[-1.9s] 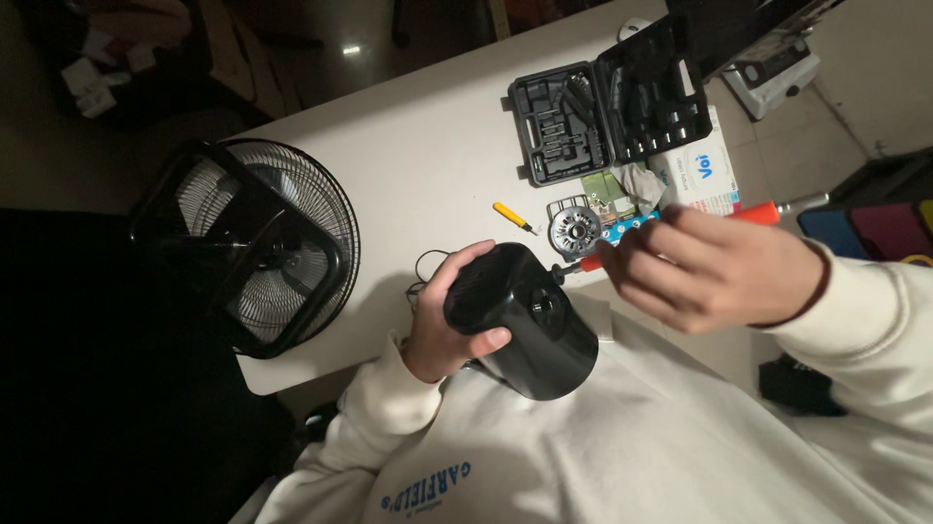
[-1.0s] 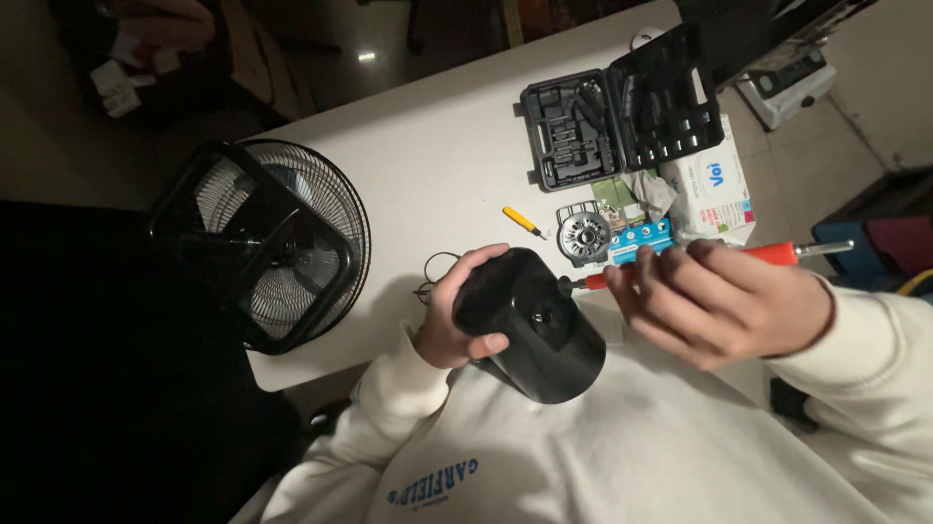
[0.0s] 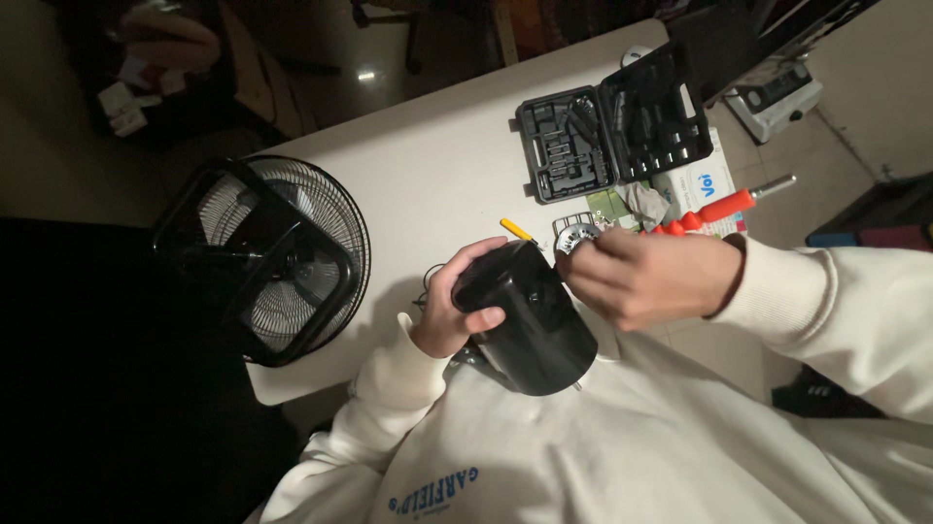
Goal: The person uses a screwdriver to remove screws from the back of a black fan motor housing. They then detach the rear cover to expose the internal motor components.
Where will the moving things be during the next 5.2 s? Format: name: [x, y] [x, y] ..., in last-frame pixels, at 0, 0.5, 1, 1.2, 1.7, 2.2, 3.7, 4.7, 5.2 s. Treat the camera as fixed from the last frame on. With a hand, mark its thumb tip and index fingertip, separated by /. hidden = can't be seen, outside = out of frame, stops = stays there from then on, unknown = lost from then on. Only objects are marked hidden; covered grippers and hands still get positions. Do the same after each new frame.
black fan motor housing: [525, 317] [531, 316] [528, 313] [525, 307] [520, 305] [515, 283] [512, 284] [517, 293] [511, 278]
orange flexible screwdriver shaft: [682, 224] [694, 223] [686, 222] [683, 211] [658, 206] [702, 205] [690, 224] [695, 235] [702, 226]
left hand: [500, 313]/[504, 241] [515, 317]/[509, 243] [497, 292]/[514, 238] [489, 278]/[514, 234] [478, 255]/[523, 248] [517, 308]/[485, 213] [514, 300]/[482, 218] [506, 302]/[492, 223] [529, 326]/[485, 232]
right hand: [616, 279]/[602, 259] [610, 281]/[598, 265] [612, 262]/[610, 245] [618, 266]/[619, 250] [606, 260]/[596, 242] [582, 261]/[581, 248] [591, 248]/[583, 233] [591, 249]/[590, 236] [581, 258]/[579, 267]

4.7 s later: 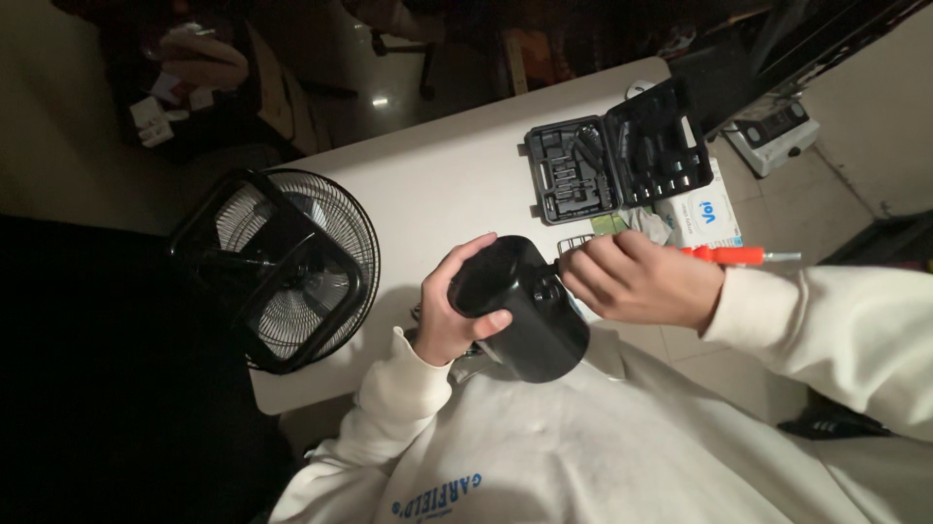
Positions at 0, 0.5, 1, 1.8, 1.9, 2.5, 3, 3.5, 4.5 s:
black fan motor housing: [519, 307] [513, 293] [487, 336] [481, 364] [480, 364] [483, 358] [492, 347] [498, 335] [501, 315]
orange flexible screwdriver shaft: [691, 255] [696, 245] [703, 233] [671, 282] [677, 285] [707, 308] [655, 363] [679, 298] [680, 248]
left hand: [508, 315]/[496, 240] [530, 340]/[489, 248] [400, 358]/[459, 250] [387, 380]/[469, 272] [383, 385]/[468, 275] [387, 376]/[477, 269] [427, 351]/[491, 258] [447, 352]/[483, 255] [501, 354]/[463, 253]
right hand: [591, 267]/[590, 254] [581, 275]/[580, 285] [597, 283]/[592, 259] [620, 338]/[579, 301] [629, 339]/[588, 308] [638, 352]/[584, 342] [584, 338]/[544, 321] [613, 325]/[566, 290] [598, 287]/[573, 268]

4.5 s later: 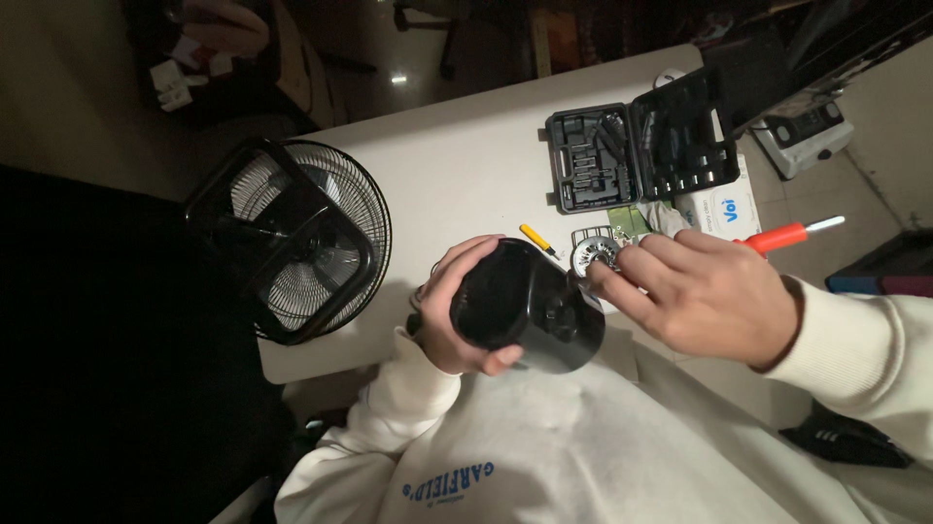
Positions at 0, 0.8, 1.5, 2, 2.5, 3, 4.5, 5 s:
black fan motor housing: [525, 307] [511, 306] [510, 306] [481, 285] [501, 289] [488, 280] [440, 290] [449, 301]
orange flexible screwdriver shaft: [722, 252] [710, 260] [667, 320] [595, 258] [655, 303] [612, 261] hidden [570, 243]
yellow screwdriver: [538, 242] [538, 242] [538, 242] [538, 242] [538, 242] [538, 242] [538, 242] [530, 200]
metal screwdriver bit: hidden [574, 286] [569, 276] [543, 263] [554, 256] [540, 257] hidden hidden
left hand: [522, 347]/[490, 241] [530, 351]/[486, 254] [545, 365]/[491, 276] [500, 329]/[451, 234] [534, 318]/[484, 259] [507, 315]/[458, 235] [364, 284]/[432, 223] [366, 291]/[448, 236]
right hand: [628, 286]/[605, 264] [607, 303]/[607, 280] [588, 276]/[590, 303] [597, 279]/[573, 243] [584, 240]/[587, 265] [577, 274]/[553, 253] [522, 235]/[526, 208] [527, 206]/[529, 194]

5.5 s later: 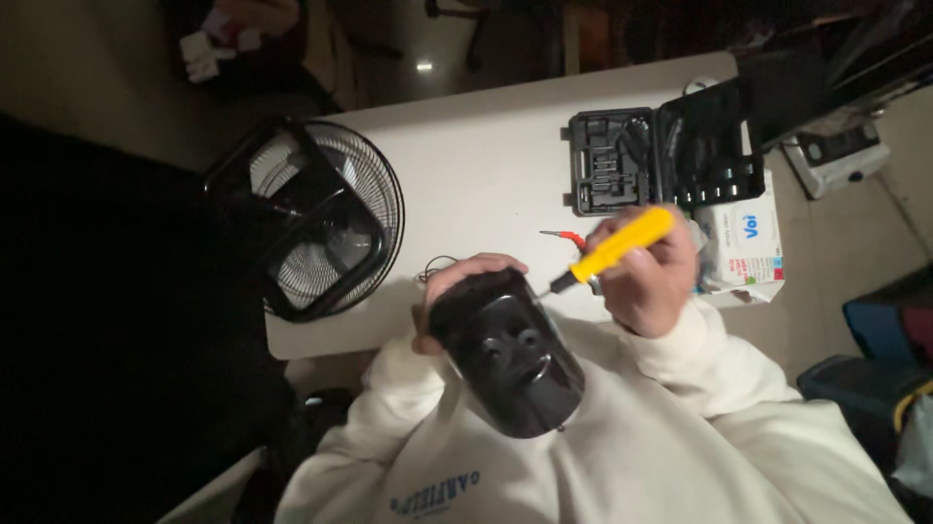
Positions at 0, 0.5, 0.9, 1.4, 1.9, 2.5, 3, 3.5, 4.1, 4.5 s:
yellow screwdriver: [612, 250] [629, 317] [627, 350] [591, 358] [556, 365] [591, 362] [604, 381] [593, 382] [605, 374] [617, 365]
left hand: [420, 353]/[502, 268] [404, 364]/[499, 273] [400, 357]/[501, 273] [398, 355]/[485, 268] [417, 344]/[518, 271] [430, 329]/[533, 272] [428, 341]/[539, 279] [428, 335]/[541, 275] [438, 323]/[540, 274] [439, 324]/[543, 275]
right hand: [632, 247]/[628, 226] [647, 326]/[653, 283] [637, 359]/[652, 316] [551, 357]/[549, 319] [527, 362]/[527, 331] [533, 365]/[530, 336] [525, 357]/[537, 339] [534, 359]/[528, 340] [525, 351]/[536, 332] [523, 353]/[545, 334]

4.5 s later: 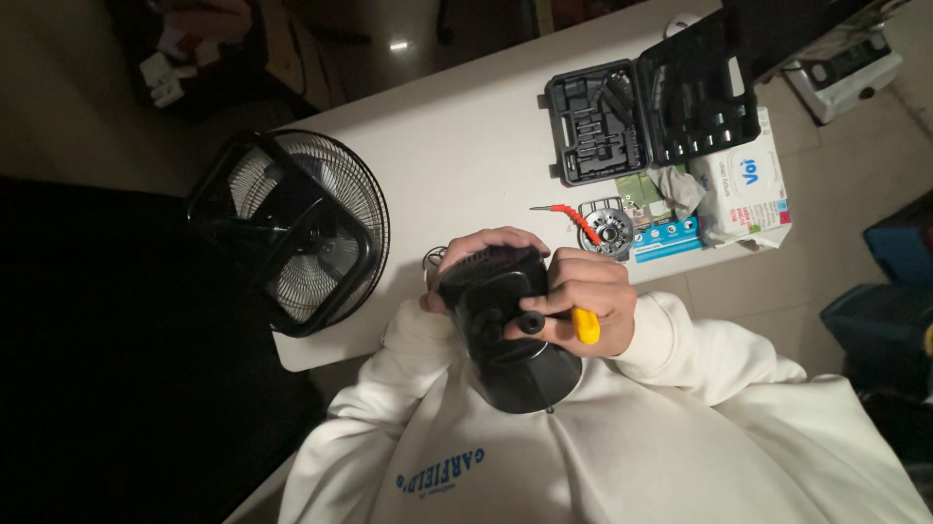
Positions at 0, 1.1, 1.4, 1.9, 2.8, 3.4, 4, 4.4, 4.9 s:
black fan motor housing: [510, 329] [501, 292] [504, 276] [519, 270] [513, 280] [525, 277] [530, 283] [523, 275] [527, 273]
yellow screwdriver: [586, 323] [523, 226] [526, 236] [536, 234] stops
left hand: [422, 311]/[524, 250] [420, 265]/[502, 237] [421, 248]/[502, 222] [450, 230]/[526, 210] [439, 245]/[511, 209] [454, 241]/[525, 209] [454, 248]/[524, 215] [448, 241]/[522, 208] [458, 235]/[528, 204]
right hand: [513, 329]/[531, 306] [530, 233]/[521, 210] [538, 241]/[529, 225] [557, 224]/[555, 201] [597, 119]/[602, 109] [597, 106]/[603, 97] [581, 120]/[592, 106] [591, 118]/[593, 112] [594, 131]/[582, 119]

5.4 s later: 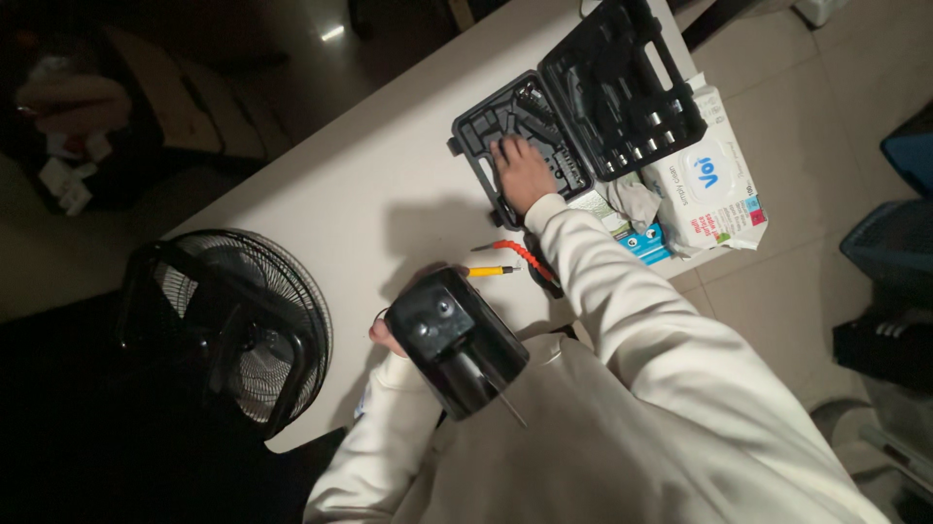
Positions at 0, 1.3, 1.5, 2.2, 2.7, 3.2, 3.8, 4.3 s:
black fan motor housing: [456, 342] [435, 360] [431, 373] [397, 369] [386, 379] [409, 396] [426, 459] [442, 443]
orange flexible screwdriver shaft: [526, 256] [526, 256] [526, 256] [498, 244] [497, 239] [461, 339] [417, 427] [413, 393]
metal screwdriver bit: [478, 249] [478, 249] [478, 249] [478, 249] [466, 236] [437, 287] [399, 377] [385, 357]
left hand: [373, 328]/[446, 263] [341, 366]/[419, 281] [337, 387]/[418, 293] [317, 385]/[370, 312] [313, 389]/[365, 320] [317, 416]/[378, 336] [332, 453]/[431, 366] [359, 420]/[438, 357]
right hand: [502, 165]/[493, 139] [517, 208]/[510, 203] [514, 205]/[512, 203] [504, 253]/[497, 242] [500, 245]/[489, 234] [465, 294]/[472, 290] [430, 367]/[440, 358] [415, 351]/[422, 349]

